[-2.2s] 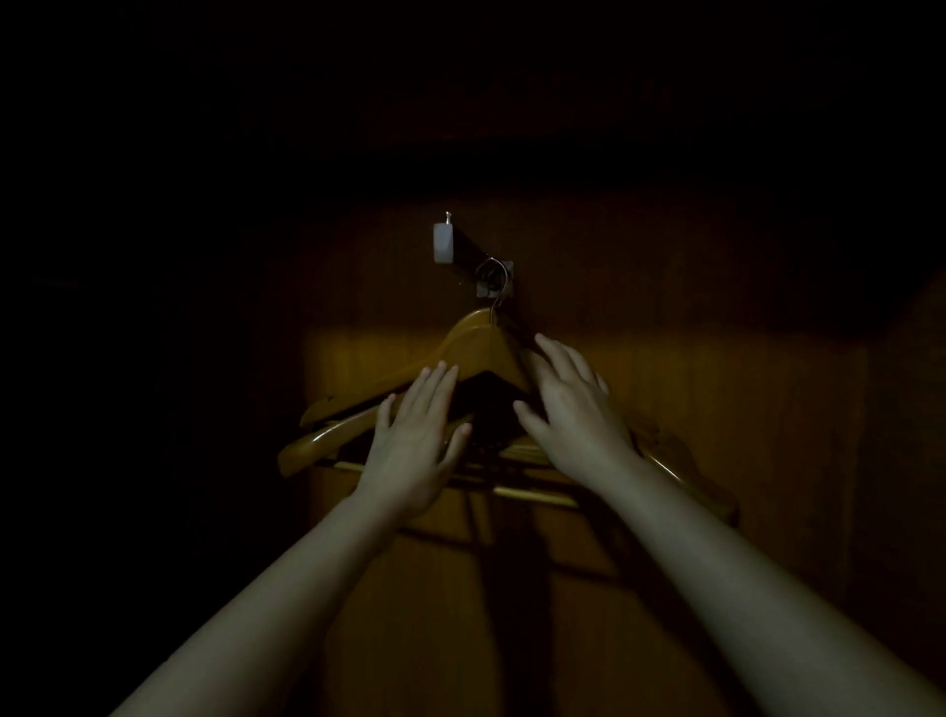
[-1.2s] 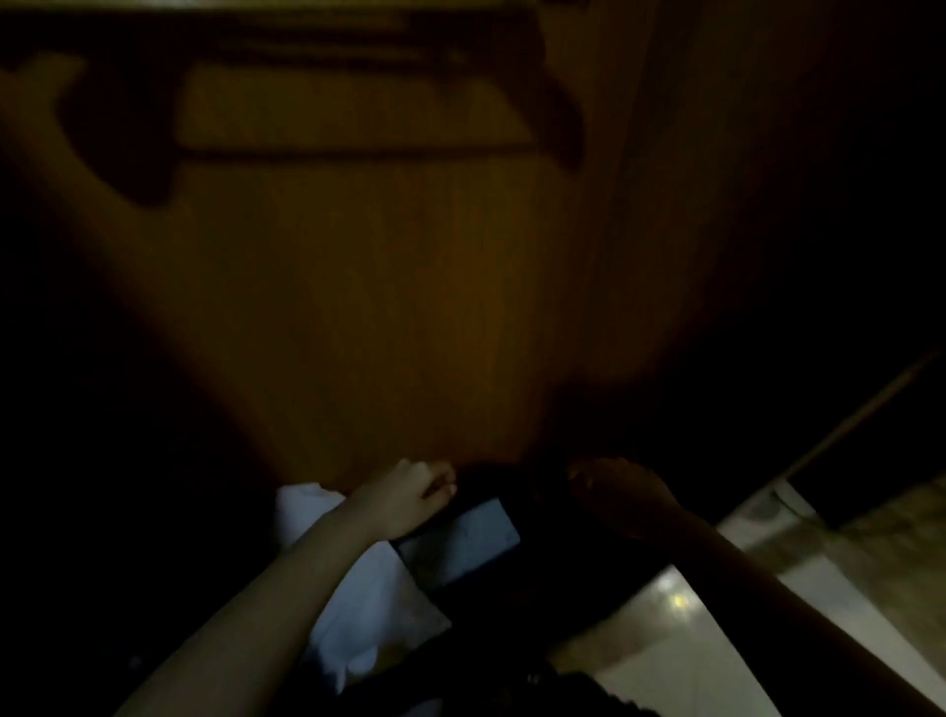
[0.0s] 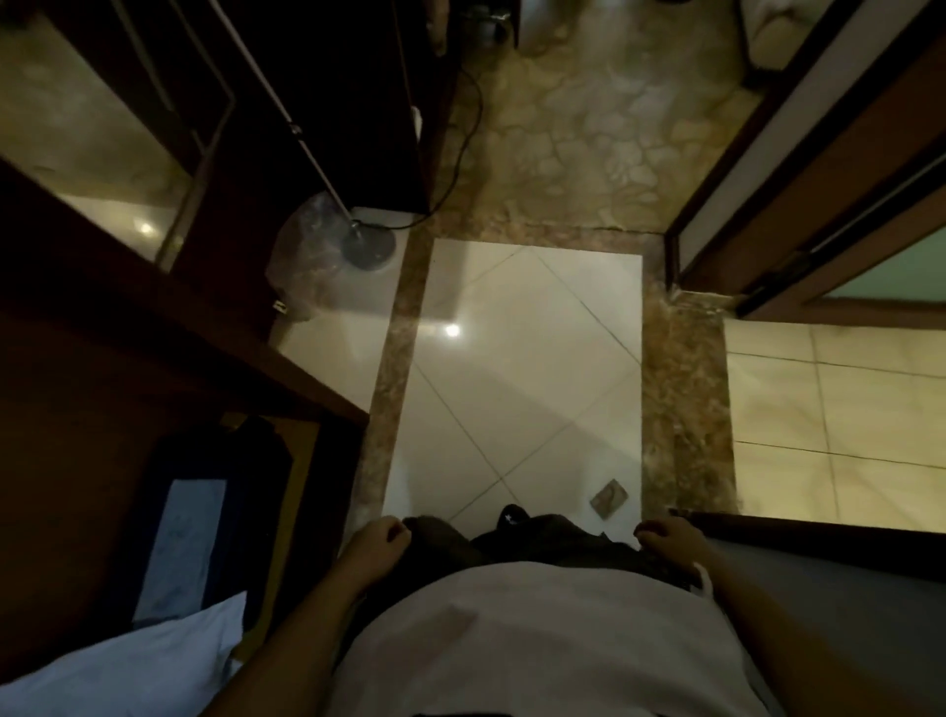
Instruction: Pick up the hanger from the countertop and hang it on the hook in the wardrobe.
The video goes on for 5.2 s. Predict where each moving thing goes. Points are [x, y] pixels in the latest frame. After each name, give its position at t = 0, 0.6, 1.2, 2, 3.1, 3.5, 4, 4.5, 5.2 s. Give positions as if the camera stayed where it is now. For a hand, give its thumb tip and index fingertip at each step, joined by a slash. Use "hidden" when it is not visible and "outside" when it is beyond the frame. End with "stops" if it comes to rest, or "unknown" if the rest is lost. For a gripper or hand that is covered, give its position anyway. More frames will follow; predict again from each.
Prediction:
left hand: [407, 530]/[410, 544] [447, 359]/[448, 368] [534, 126]/[535, 139] [542, 74]/[550, 69] outside outside outside outside outside
right hand: [641, 535]/[639, 538] [614, 288]/[607, 296] [665, 242]/[657, 249] outside/[683, 12] outside outside outside outside outside

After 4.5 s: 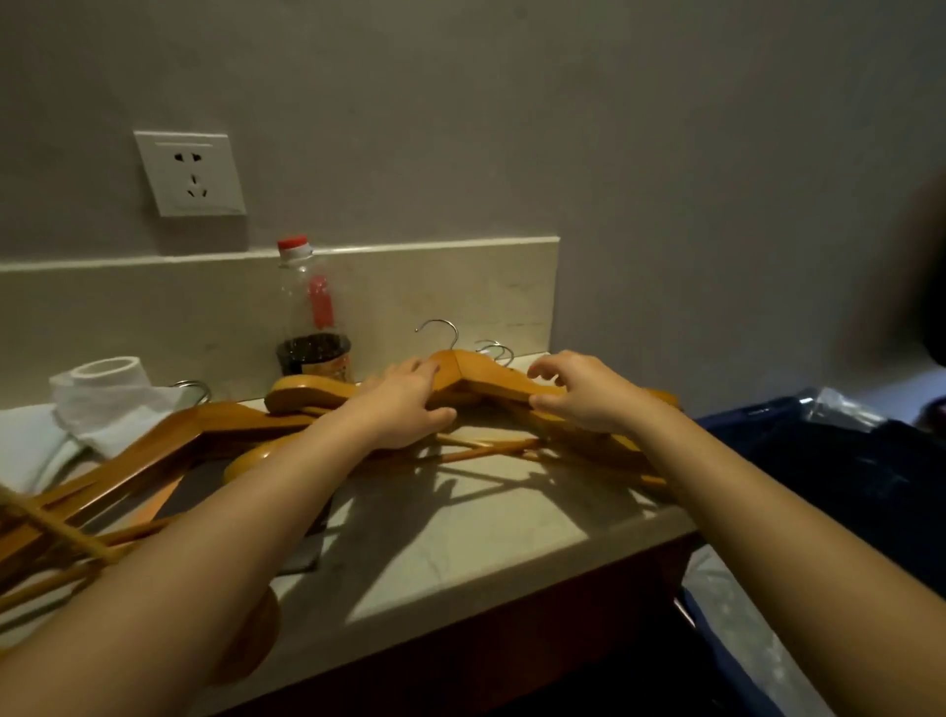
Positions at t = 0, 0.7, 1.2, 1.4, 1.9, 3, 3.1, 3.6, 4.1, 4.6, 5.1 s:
wide-shouldered amber wooden hanger: [461, 370] [448, 341] [432, 275] [408, 244] [364, 221] [357, 220] [362, 211] [315, 222] hidden hidden hidden
amber wooden hanger with center seam: [510, 404] [510, 404] [510, 404] [510, 404] [492, 379] [561, 329] [574, 314] [610, 353] [479, 704] outside outside
left hand: [457, 409]/[444, 357] [443, 364]/[428, 311] [446, 298]/[448, 322] [423, 263]/[423, 291] [379, 246]/[379, 275] [364, 247]/[370, 282] [360, 243]/[368, 285] [341, 296]/[361, 371] unknown
right hand: [525, 393]/[521, 368] [504, 359]/[492, 341] [496, 301]/[480, 274] [490, 285]/[480, 242] [520, 386]/[525, 378] [560, 371]/[569, 392] [572, 363]/[579, 387] [620, 411]/[625, 451] outside outside outside

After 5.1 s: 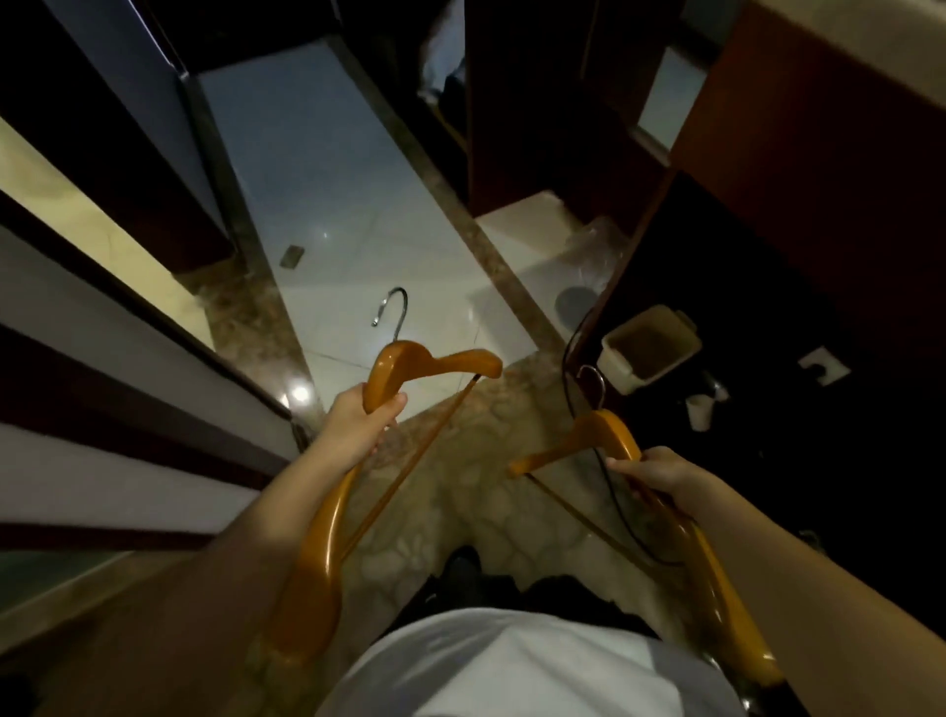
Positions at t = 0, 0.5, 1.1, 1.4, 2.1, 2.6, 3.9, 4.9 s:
wide-shouldered amber wooden hanger: [399, 362] [424, 426] [395, 352] [359, 332] [304, 154] [269, 143] [267, 15] outside
amber wooden hanger with center seam: [599, 429] [623, 437] [557, 263] [507, 194] [473, 168] [387, 59] outside outside
left hand: [404, 390]/[402, 399] [425, 454]/[419, 458] [409, 377]/[400, 376] [369, 351]/[358, 355] [313, 169]/[303, 175] [274, 152]/[267, 157] [262, 19]/[255, 25] outside
right hand: [603, 462]/[623, 470] [634, 478]/[645, 485] [562, 282]/[568, 292] [512, 215]/[519, 227] [475, 182]/[488, 198] [397, 69]/[404, 77] outside/[381, 5] outside

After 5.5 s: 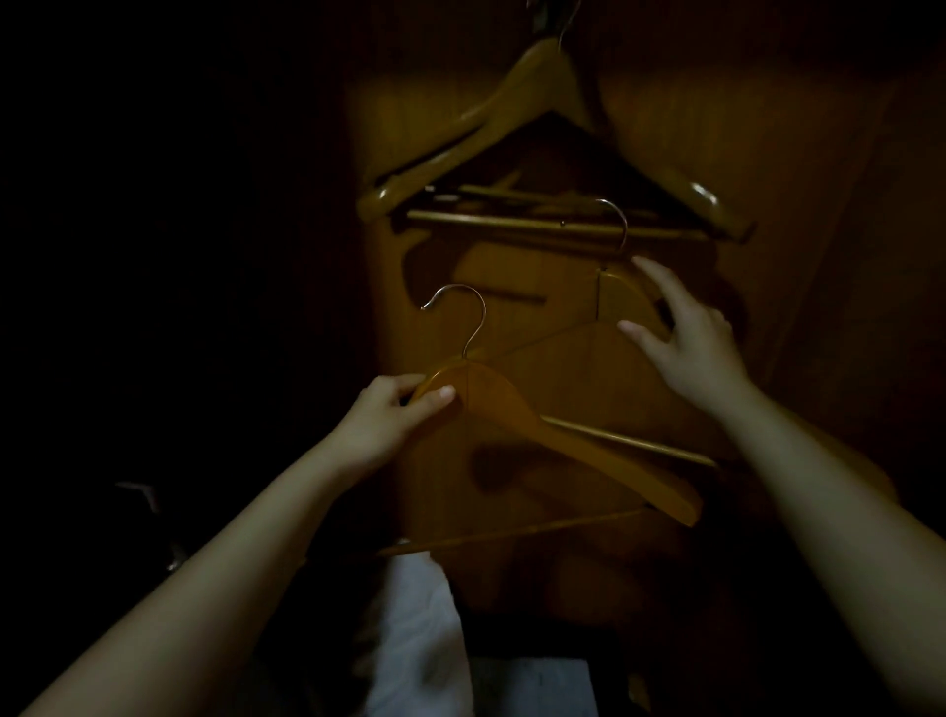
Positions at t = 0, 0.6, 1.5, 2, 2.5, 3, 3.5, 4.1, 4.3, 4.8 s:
wide-shouldered amber wooden hanger: [469, 387] [516, 143] [508, 122] [541, 117] [618, 76] [605, 2] [554, 64] stops
amber wooden hanger with center seam: [612, 296] outside [569, 26] outside stops
left hand: [453, 391]/[463, 403] [503, 131]/[504, 157] [500, 105]/[499, 146] [519, 107]/[531, 131] [602, 76]/[599, 69] [541, 47]/outside [500, 118]/[497, 50] [505, 127]/[485, 62] [545, 161]/[527, 95] [526, 401]/[529, 391]
right hand: [618, 323]/[634, 253] [649, 58]/outside [569, 79]/[581, 30] [606, 90]/[611, 36] [626, 129]/[648, 1] [611, 52]/outside [565, 102]/[580, 95] [574, 117]/[588, 70] [577, 162]/[577, 112] [585, 388]/[581, 365]

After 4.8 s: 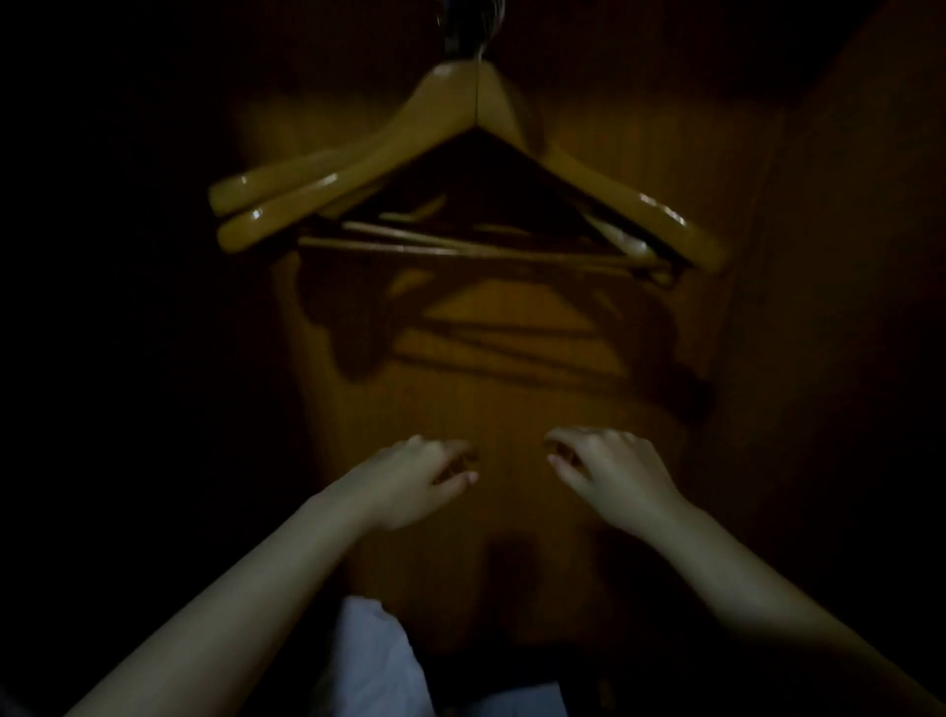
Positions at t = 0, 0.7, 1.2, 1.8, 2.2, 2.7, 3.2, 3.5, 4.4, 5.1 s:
left hand: [480, 473]/[482, 456] outside outside outside outside outside outside outside outside outside
right hand: [543, 450]/[535, 421] outside unknown

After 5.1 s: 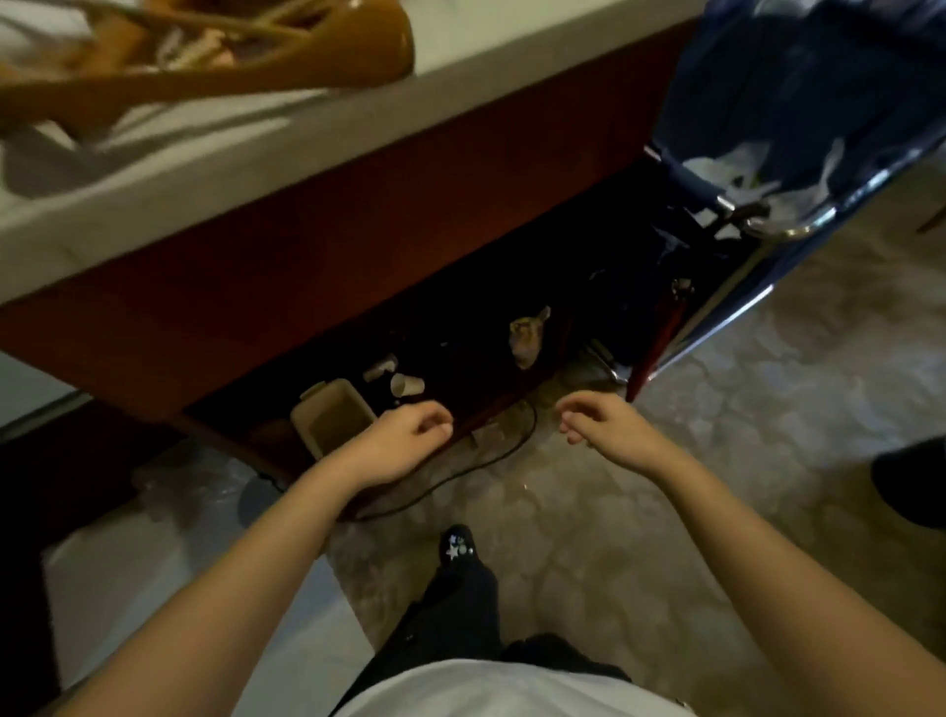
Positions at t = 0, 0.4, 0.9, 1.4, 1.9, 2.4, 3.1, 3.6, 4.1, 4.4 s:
thick brown wooden hanger with rounded ends: [148, 86] [148, 86] [148, 86] [148, 86] [148, 86] [148, 86] [148, 86] [148, 86] [18, 98] [40, 106]
left hand: [452, 424]/[458, 421] [472, 146]/[481, 135] outside outside outside outside outside outside outside outside
right hand: [564, 414]/[550, 409] [512, 137]/[495, 134] outside outside outside outside outside outside [62, 103]/outside [95, 135]/outside

